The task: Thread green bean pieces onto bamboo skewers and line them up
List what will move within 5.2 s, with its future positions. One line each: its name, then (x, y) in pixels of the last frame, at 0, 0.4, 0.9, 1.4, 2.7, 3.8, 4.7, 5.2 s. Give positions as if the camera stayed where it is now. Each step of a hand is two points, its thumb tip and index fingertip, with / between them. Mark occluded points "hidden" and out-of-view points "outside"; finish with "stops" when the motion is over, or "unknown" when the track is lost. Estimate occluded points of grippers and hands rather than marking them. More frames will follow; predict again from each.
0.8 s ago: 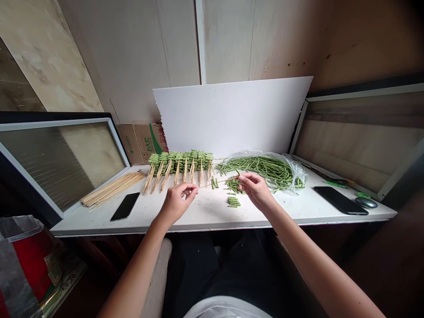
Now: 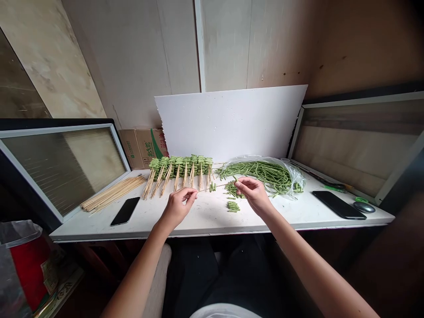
green bean piece: (235, 180) (230, 184) (225, 187) (222, 186) (224, 189) (218, 185) stops
green bean piece: hidden hidden hidden hidden hidden (232, 203) (239, 177) (241, 178)
left hand: (196, 195)/(198, 194) (199, 196)/(203, 194) (203, 197)/(206, 196) (202, 196)/(205, 195) (205, 199)/(207, 199) (199, 195)/(201, 194) stops
right hand: (236, 184)/(237, 183) (232, 185)/(233, 186) (226, 190)/(225, 190) (223, 194)/(224, 190) (224, 190)/(224, 190) (233, 205)/(232, 206) (242, 177)/(240, 177) (242, 177)/(237, 178)

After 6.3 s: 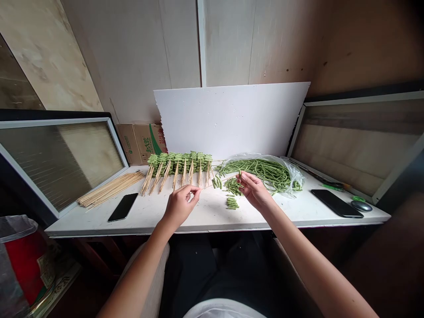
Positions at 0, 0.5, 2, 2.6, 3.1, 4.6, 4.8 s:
green bean piece: (239, 175) (238, 176) (222, 182) (221, 180) (222, 180) (221, 182) hidden
green bean piece: hidden hidden (232, 197) (236, 183) (243, 171) (236, 177) (227, 184)
right hand: (242, 175)/(239, 174) (241, 176)/(240, 176) (236, 194)/(232, 194) (234, 184)/(234, 184) (245, 172)/(241, 172) (237, 177)/(235, 179) (229, 184)/(229, 186)

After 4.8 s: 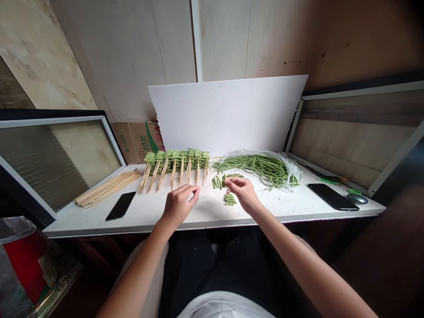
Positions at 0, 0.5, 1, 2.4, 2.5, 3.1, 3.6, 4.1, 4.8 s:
green bean piece: hidden hidden (229, 194) (236, 173) (236, 173) (236, 173) (236, 175) (234, 174) (221, 177)
right hand: (226, 180)/(226, 183) (226, 187)/(225, 188) (232, 191)/(229, 195) (237, 171)/(233, 174) (237, 171)/(234, 174) (238, 171)/(237, 173) (237, 173)/(235, 174) (234, 173)/(232, 176) (231, 177)/(226, 178)

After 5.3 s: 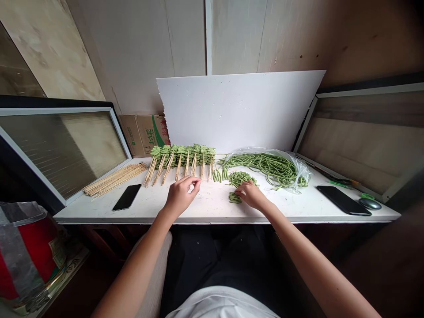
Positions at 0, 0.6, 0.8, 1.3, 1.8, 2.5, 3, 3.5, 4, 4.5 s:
green bean piece: (235, 194) (242, 170) (243, 169) (242, 170) (242, 171) (241, 171) (237, 174) (229, 171) (231, 175) (229, 174)
green bean piece: hidden hidden hidden hidden hidden hidden hidden hidden (235, 208) (225, 255)
green bean piece: hidden hidden hidden hidden hidden hidden hidden hidden (235, 210) (229, 260)
right hand: (238, 191)/(235, 193) (244, 172)/(242, 171) (246, 169)/(242, 170) (243, 170)/(240, 171) (244, 169)/(240, 172) (243, 170)/(241, 173) (239, 174)/(238, 176) (233, 185)/(233, 186) (235, 193)/(236, 195) (236, 192)/(235, 195)

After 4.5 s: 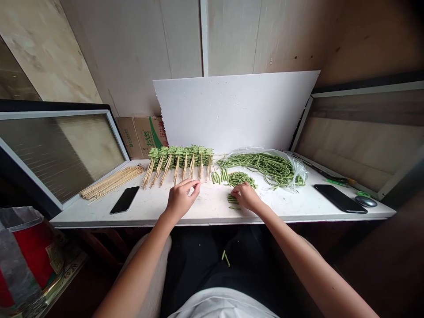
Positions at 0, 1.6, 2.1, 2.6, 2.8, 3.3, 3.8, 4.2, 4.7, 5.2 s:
bamboo skewer with green bean pieces: (214, 178) (205, 173) (202, 171) (205, 174) (207, 173) (213, 174) (217, 177) stops
green bean piece: (227, 175) (217, 169) (213, 167) (216, 169) (218, 169) (225, 170) (230, 174) (229, 173) (230, 176) hidden
green bean piece: (223, 255) (220, 237) (209, 227) (234, 199) (235, 187) (243, 173) (244, 170) (243, 172) stops
green bean piece: (227, 261) (227, 262) (213, 250) (235, 205) (234, 202) hidden hidden hidden hidden hidden
left hand: (198, 185)/(201, 185) (189, 182)/(192, 180) (186, 180)/(189, 179) (189, 181)/(192, 180) (190, 182)/(193, 181) (195, 183)/(198, 181) (198, 185)/(201, 183) (197, 185)/(200, 184) (199, 186)/(203, 186) (197, 186)/(203, 187)
right hand: (234, 192)/(233, 195) (228, 260)/(217, 252) (215, 243)/(215, 244) (233, 201)/(233, 202) (234, 188)/(235, 193) (244, 175)/(241, 173) (245, 173)/(243, 170) (245, 172)/(240, 172) stops

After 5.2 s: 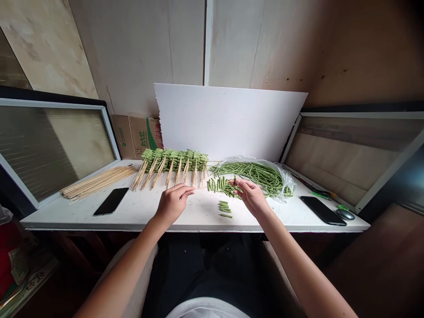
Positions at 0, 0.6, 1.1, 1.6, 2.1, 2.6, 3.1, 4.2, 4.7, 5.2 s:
bamboo skewer with green bean pieces: (211, 185) (208, 186) (206, 186) (203, 189) (202, 189) (201, 189) (200, 188) (202, 189) (199, 185) (201, 183)
green bean piece: (235, 181) (231, 184) (230, 184) (226, 188) (224, 189) (223, 190) (222, 190) (217, 190) (214, 183) (215, 182)
green bean piece: (226, 216) (226, 216) (226, 216) (226, 216) (226, 216) (226, 216) (226, 216) (226, 216) (226, 215) (229, 186)
left hand: (190, 191)/(196, 192) (186, 190)/(193, 192) (187, 189)/(188, 193) (180, 192)/(185, 194) (178, 192)/(184, 194) (175, 191)/(183, 193) (172, 192)/(183, 192) (173, 192)/(184, 192) (173, 190)/(182, 189) (175, 190)/(183, 189)
right hand: (237, 180)/(234, 182) (232, 183)/(231, 184) (231, 183)/(231, 183) (227, 187)/(227, 187) (225, 189)/(226, 190) (225, 188)/(224, 190) (222, 190)/(221, 190) (217, 194)/(218, 191) (223, 219)/(226, 217) (229, 185)/(227, 188)

